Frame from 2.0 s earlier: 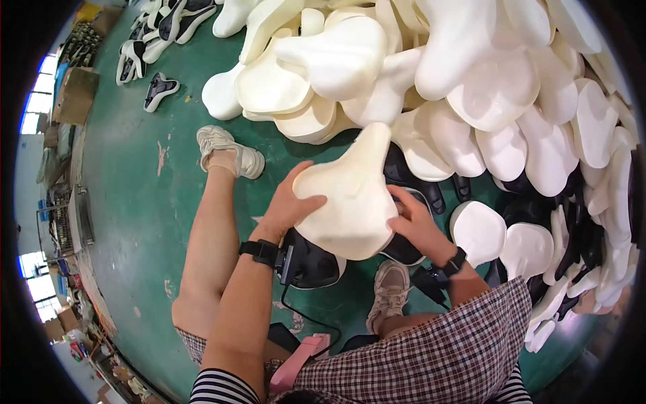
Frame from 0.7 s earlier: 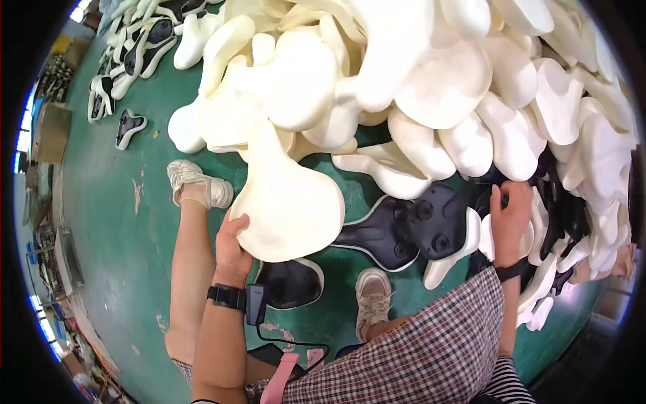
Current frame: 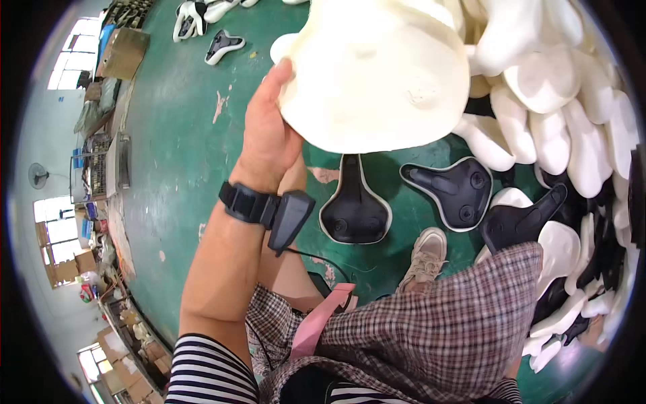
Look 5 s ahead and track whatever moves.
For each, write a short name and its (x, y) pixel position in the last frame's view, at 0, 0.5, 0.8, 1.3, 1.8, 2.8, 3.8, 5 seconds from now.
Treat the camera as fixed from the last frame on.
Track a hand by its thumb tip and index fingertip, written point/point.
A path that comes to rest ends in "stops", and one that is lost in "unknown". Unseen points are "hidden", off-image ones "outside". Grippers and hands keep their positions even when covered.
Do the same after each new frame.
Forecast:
cream foam saddle pad: (373, 76) hidden (515, 103) (443, 181) (452, 208) (456, 205) (386, 257) (386, 257)
black plastic saddle base: (517, 224) (496, 74) (480, 121) (471, 184) (475, 217) (433, 231) (425, 239) (425, 239)
white foam saddle pad: (508, 202) (508, 202) (508, 202) (508, 202) (508, 202) (529, 217) (490, 190) (453, 187)
black plastic saddle base: hidden hidden hidden (536, 274) (536, 274) (536, 274) (526, 255) (465, 259)
left hand: (290, 61)/(323, 50) (365, 48)/(411, 36) (410, 90)/(440, 85) (452, 135)/(444, 117) (479, 146)/(472, 127) (437, 163)/(436, 155) (449, 173)/(452, 154) (414, 179)/(418, 164)
right hand: (533, 248)/(535, 242) (603, 114)/(600, 92) (553, 127)/(558, 107) (508, 194)/(509, 183) (504, 224)/(506, 208) (505, 231)/(494, 238) (517, 268)/(524, 270) (468, 270)/(475, 271)

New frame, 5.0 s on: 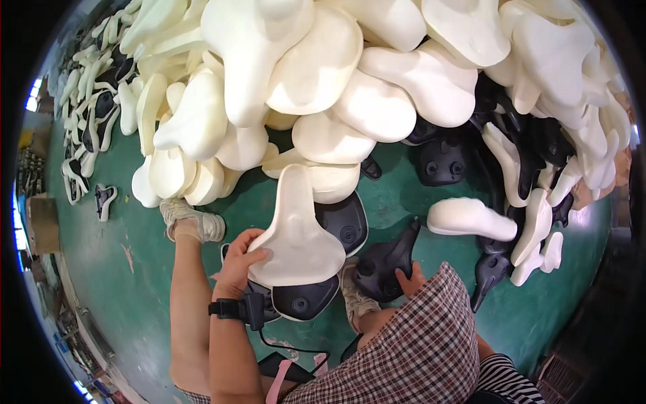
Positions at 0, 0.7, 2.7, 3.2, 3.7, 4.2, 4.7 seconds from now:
white foam saddle pad: (296, 240) (305, 196) (329, 283) (294, 317) (318, 313) stops
black plastic saddle base: (386, 265) (335, 209) (336, 234) (301, 276) (310, 285) stops
white foam saddle pad: (466, 218) (466, 218) (466, 218) (423, 276) (402, 190) (321, 200) (315, 200)
black plastic saddle base: hidden hidden hidden hidden hidden (488, 192) (420, 217)
left hand: (267, 253)/(266, 235) (290, 205)/(310, 202) (311, 221)/(300, 222) (287, 251)/(278, 239) (384, 249)/(372, 230) (275, 206)/(274, 202) (277, 226)/(273, 207)
right hand: (399, 270)/(410, 262) (382, 189)/(377, 177) (363, 193)/(356, 185) (429, 260)/(419, 250) (455, 199)/(457, 193) (475, 160)/(479, 162) (471, 222)/(468, 204)

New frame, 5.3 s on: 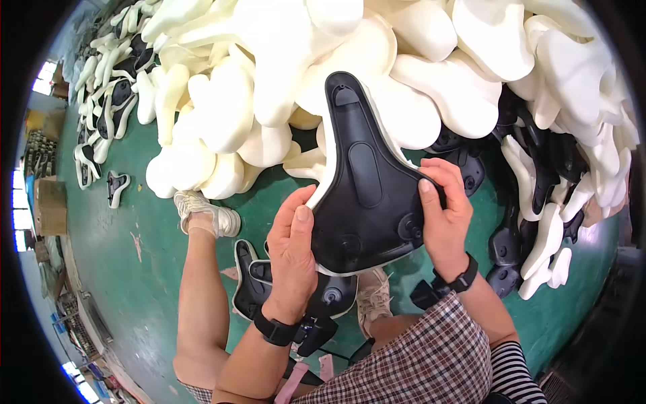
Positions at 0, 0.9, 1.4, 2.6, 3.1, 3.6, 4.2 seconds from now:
white foam saddle pad: (327, 177) (277, 282) (268, 286) (311, 198) (319, 224) (368, 273) (368, 273)
black plastic saddle base: (365, 192) (310, 270) (305, 265) (338, 235) (334, 262) (379, 301) (379, 301)
cream foam saddle pad: (308, 164) (308, 164) (308, 164) (308, 164) (308, 164) (370, 179) (355, 208)
left hand: (297, 205)/(314, 191) (287, 198)/(277, 179) (263, 201)/(253, 188) (277, 216)/(297, 210) (279, 237)/(298, 237) (327, 184)/(299, 181) (282, 226)/(288, 227)
right hand: (422, 186)/(423, 169) (389, 246)/(381, 221) (378, 241)/(371, 205) (395, 191)/(374, 182) (394, 203)/(378, 212) (386, 183)/(386, 186) (417, 187)/(412, 174)

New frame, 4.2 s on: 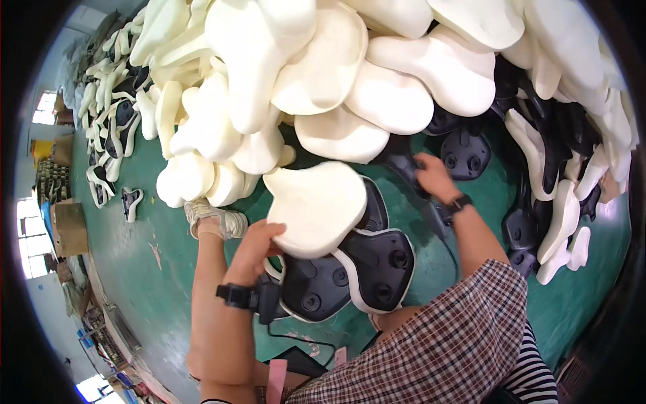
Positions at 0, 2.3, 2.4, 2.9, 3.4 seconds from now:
cream foam saddle pad: (315, 207) (223, 305) (227, 304) (249, 305) (246, 296)
black plastic saddle base: (402, 162) (315, 268) (315, 269) (327, 271) (322, 258)
left hand: (281, 224)/(288, 225) (244, 209)/(230, 183) (249, 212)/(240, 192) (267, 209)/(258, 198) (251, 209)/(249, 200)
right hand: (419, 172)/(414, 159) (376, 225)/(366, 206) (376, 226)/(367, 209) (383, 231)/(374, 214) (378, 215)/(367, 198)

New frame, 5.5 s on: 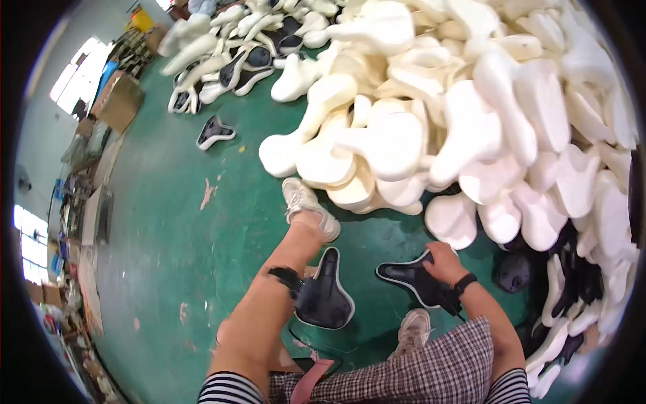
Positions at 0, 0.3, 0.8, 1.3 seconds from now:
black saddle with white foam rim: (325, 296) (331, 302) (250, 201) hidden
black saddle with white foam rim: (419, 280) (412, 280) (358, 197) hidden
left hand: (315, 236)/(312, 234) (332, 281)/(318, 277) (207, 183)/(204, 179) (239, 400)/(233, 355)
right hand: (423, 262)/(424, 246) (419, 270)/(414, 261) (425, 161)/(431, 145) (366, 344)/(363, 315)

